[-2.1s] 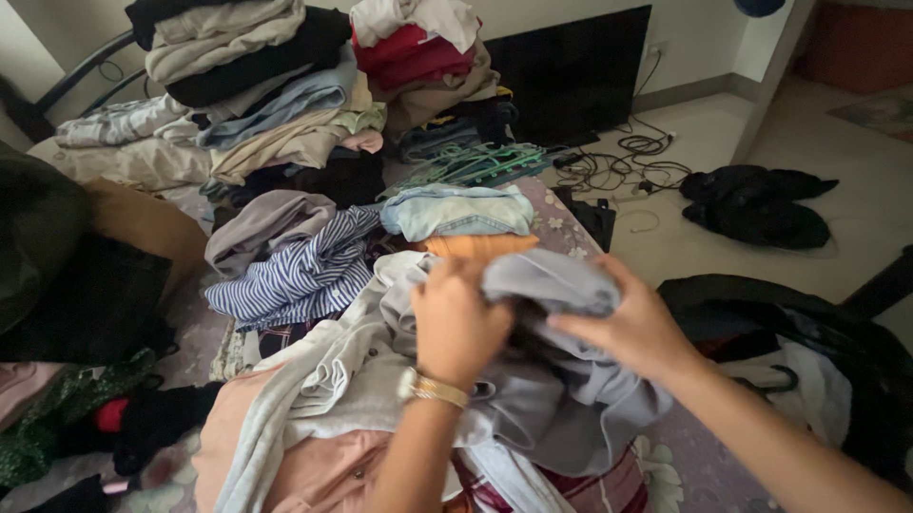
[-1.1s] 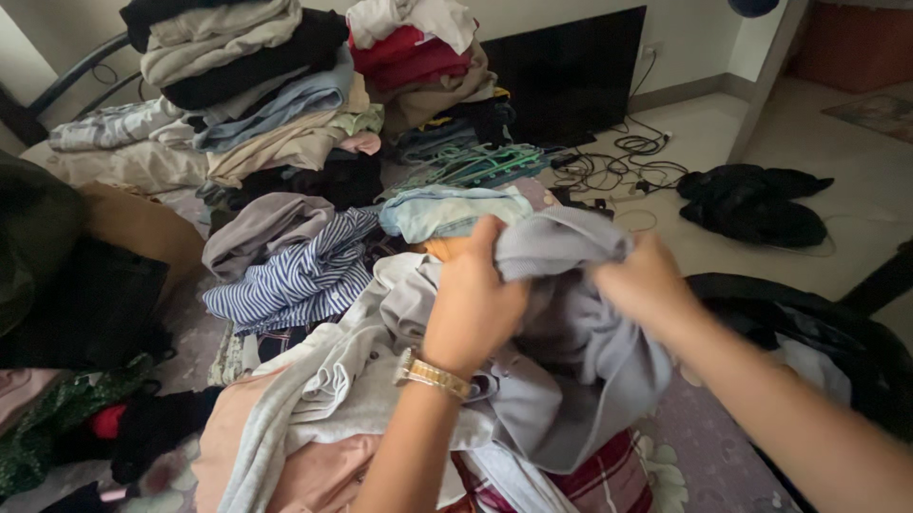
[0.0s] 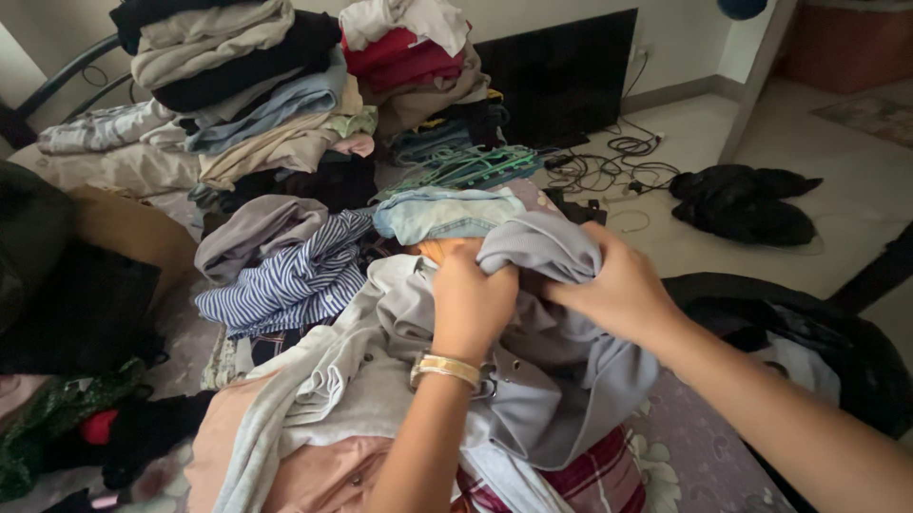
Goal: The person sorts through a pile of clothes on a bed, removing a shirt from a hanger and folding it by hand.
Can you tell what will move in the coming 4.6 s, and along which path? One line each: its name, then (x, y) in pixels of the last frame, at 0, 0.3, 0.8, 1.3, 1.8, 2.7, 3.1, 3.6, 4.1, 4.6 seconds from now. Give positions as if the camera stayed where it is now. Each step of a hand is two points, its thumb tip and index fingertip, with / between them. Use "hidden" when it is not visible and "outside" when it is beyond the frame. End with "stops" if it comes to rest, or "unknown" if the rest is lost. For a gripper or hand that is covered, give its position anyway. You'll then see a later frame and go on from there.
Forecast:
gray garment with eyelets: (564, 349) (563, 340) (559, 344) (566, 348) (575, 345) (571, 339) (565, 334) (542, 326) (555, 342) (595, 309)
left hand: (508, 258)/(499, 252) (537, 272)/(550, 263) (525, 281)/(541, 279) (525, 271)/(544, 269) (497, 260)/(496, 256) (522, 258)/(516, 243) (456, 249)/(438, 231) (369, 175)/(348, 177) (538, 167)/(536, 176) (547, 323)/(499, 223)
right hand: (549, 286)/(566, 242) (587, 272)/(583, 248) (570, 279)/(551, 298) (583, 274)/(560, 286) (621, 229)/(595, 256) (632, 249)/(599, 268) (651, 256)/(616, 271) (662, 279)/(634, 289) (554, 289)/(564, 237) (680, 172)/(623, 179)

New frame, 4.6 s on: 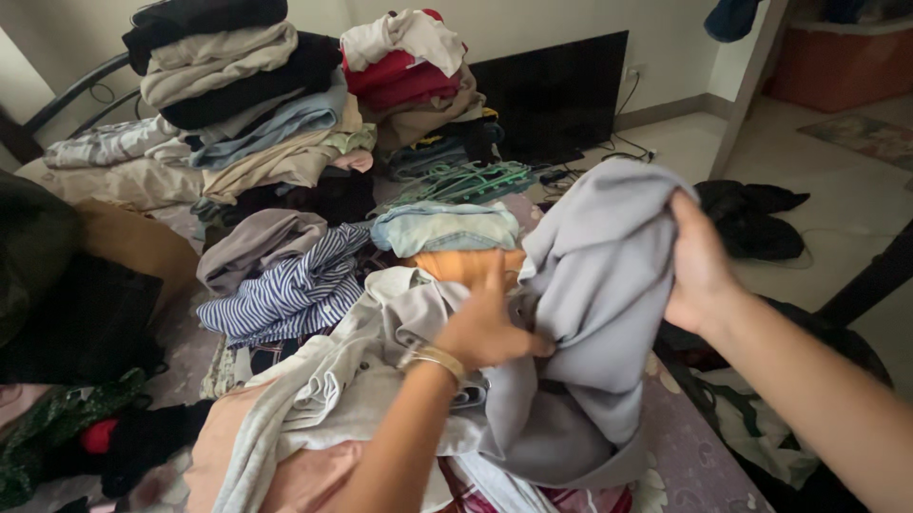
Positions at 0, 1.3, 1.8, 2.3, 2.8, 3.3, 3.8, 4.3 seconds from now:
gray garment with eyelets: (588, 321) (538, 395) (532, 380) (531, 375) (533, 383) (531, 380) (540, 359) (543, 354)
left hand: (542, 335)/(495, 237) (494, 320)/(485, 329) (452, 301)/(456, 312) (487, 302)/(475, 287) (490, 262)/(476, 267) (501, 311)/(483, 306) (483, 270)/(479, 261) (487, 268)/(470, 282)
right hand: (667, 189)/(613, 195) (563, 345)/(563, 303) (593, 272)/(564, 247) (560, 265)/(542, 244) (512, 350)/(531, 308) (518, 288)/(525, 266) (544, 290)/(558, 279) (529, 322)/(514, 276)

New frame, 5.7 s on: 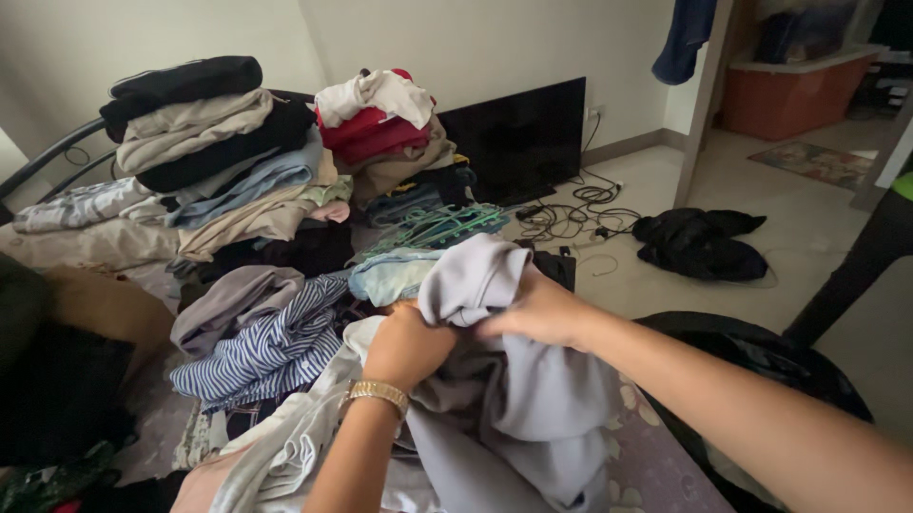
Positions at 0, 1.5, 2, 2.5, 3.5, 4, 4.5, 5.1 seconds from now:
gray garment with eyelets: (514, 385) (520, 382) (520, 373) (524, 377) (517, 373) (525, 373) (531, 373) (531, 361)
left hand: (455, 326)/(436, 316) (455, 314)/(446, 309) (483, 329)/(486, 315) (475, 295)/(468, 297) (470, 284)/(464, 278) (493, 305)/(493, 298) (479, 285)/(478, 282) (477, 293)/(490, 295)
right hand: (488, 333)/(481, 285) (491, 330)/(497, 289) (513, 301)/(506, 290) (508, 312)/(514, 283) (498, 296)/(521, 268) (516, 293)/(532, 273) (520, 301)/(523, 278) (520, 296)/(506, 287)

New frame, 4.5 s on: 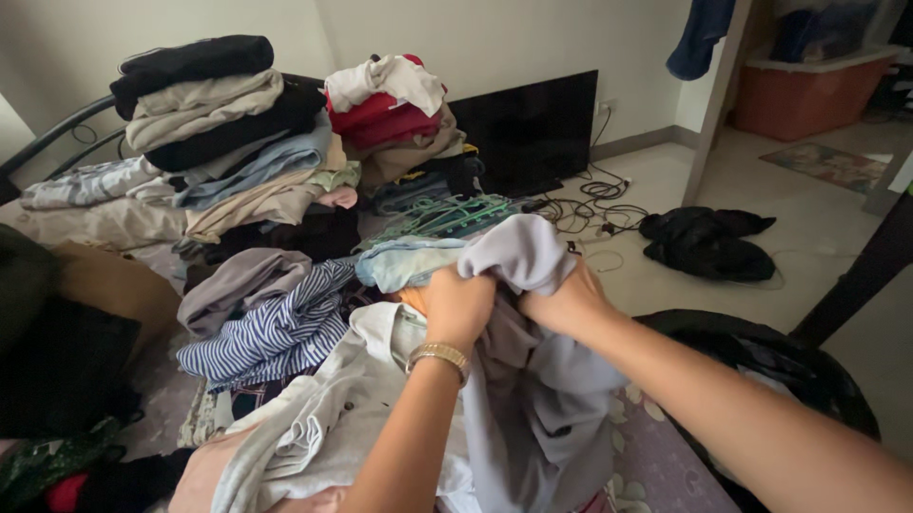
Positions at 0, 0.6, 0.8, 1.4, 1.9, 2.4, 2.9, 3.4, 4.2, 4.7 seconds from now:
gray garment with eyelets: (535, 363) (536, 351) (526, 353) (511, 352) (543, 355) (555, 325) (569, 312) (564, 297) (546, 291) (537, 313)
left hand: (485, 274)/(484, 272) (484, 282)/(497, 284) (476, 277)/(484, 277) (453, 274)/(467, 255) (477, 269)/(490, 259) (439, 237)/(447, 227) (424, 223)/(429, 227) (474, 228)/(472, 232) (172, 257)/(190, 245) (453, 236)/(455, 190)
right hand: (526, 292)/(529, 269) (527, 286)/(512, 277) (524, 281)/(502, 290) (514, 274)/(496, 283) (535, 276)/(500, 275) (525, 227)/(503, 231) (541, 223)/(523, 233) (538, 215)/(513, 220) (647, 189)/(633, 201) (484, 218)/(469, 237)

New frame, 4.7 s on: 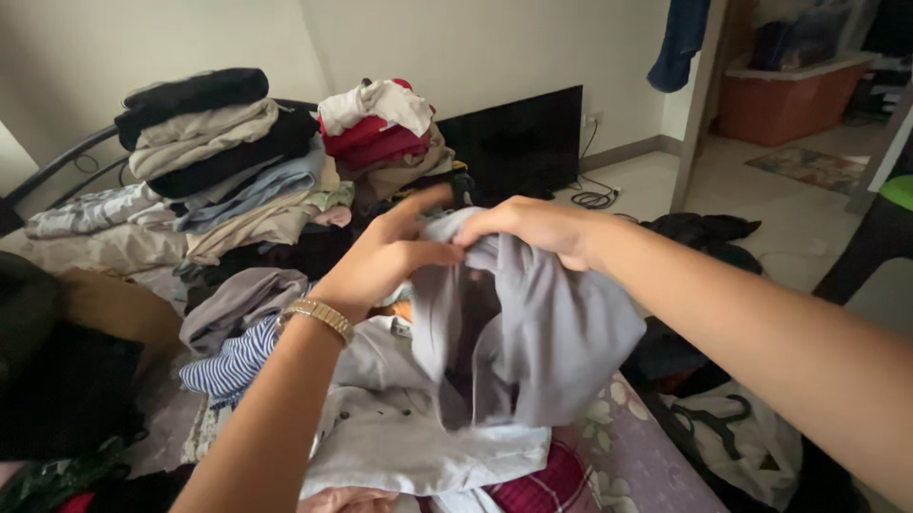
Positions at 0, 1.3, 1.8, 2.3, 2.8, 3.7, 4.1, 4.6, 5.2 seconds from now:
gray garment with eyelets: (521, 321) (430, 354) (414, 324) (444, 351) (438, 367) (472, 299) (460, 306) (454, 317) (443, 309)
left hand: (440, 251)/(443, 209) (376, 179)/(372, 209) (254, 132)/(289, 177) (358, 285)/(361, 291) (361, 338)/(355, 338) (353, 228)/(329, 214) (339, 223)/(331, 201) (315, 249)/(309, 236) (281, 228)/(279, 223)
right hand: (468, 234)/(456, 252) (463, 300)/(466, 295) (504, 268)/(495, 247) (575, 168)/(550, 167) (576, 195)/(547, 209) (574, 80)/(534, 93) (518, 107)/(503, 120) (615, 145)/(577, 141) (608, 144)/(589, 139)

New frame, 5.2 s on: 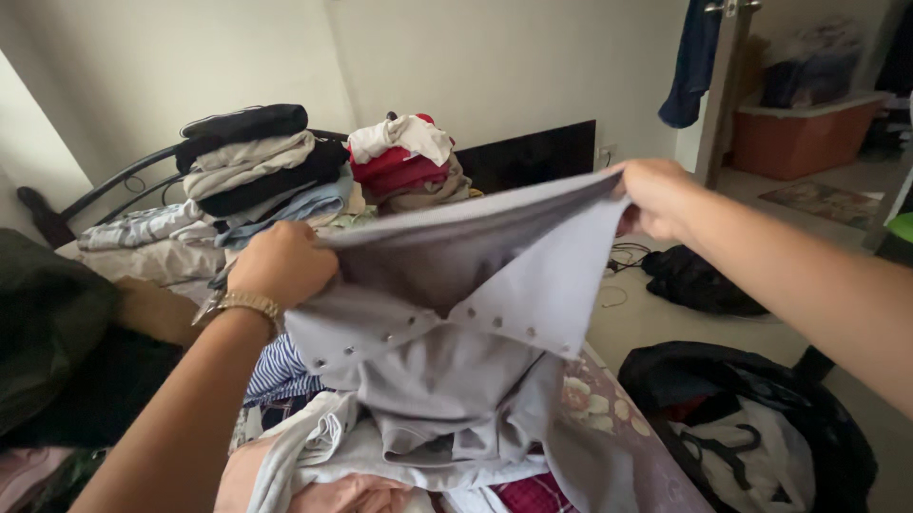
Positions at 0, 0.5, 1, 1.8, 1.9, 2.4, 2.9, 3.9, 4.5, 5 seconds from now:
gray garment with eyelets: (464, 335) (488, 278) (567, 285) (526, 309) (523, 308) (509, 308) (514, 294) (506, 283) (500, 273) (510, 286)
left hand: (322, 257)/(319, 253) (335, 203)/(375, 155) (428, 275)/(417, 210) (443, 251)/(419, 235) (430, 265)/(411, 243) (366, 227)/(365, 241) (351, 185)/(366, 156) (367, 131)/(345, 137) (380, 171)/(362, 118) (391, 159)/(346, 140)
right hand: (618, 186)/(601, 181) (656, 71)/(628, 62) (601, 74)/(566, 80) (652, 109)/(620, 115) (650, 114)/(620, 116) (649, 126)/(623, 119) (641, 122)/(615, 114) (599, 112)/(604, 98) (616, 120)/(594, 103) (631, 106)/(618, 75)

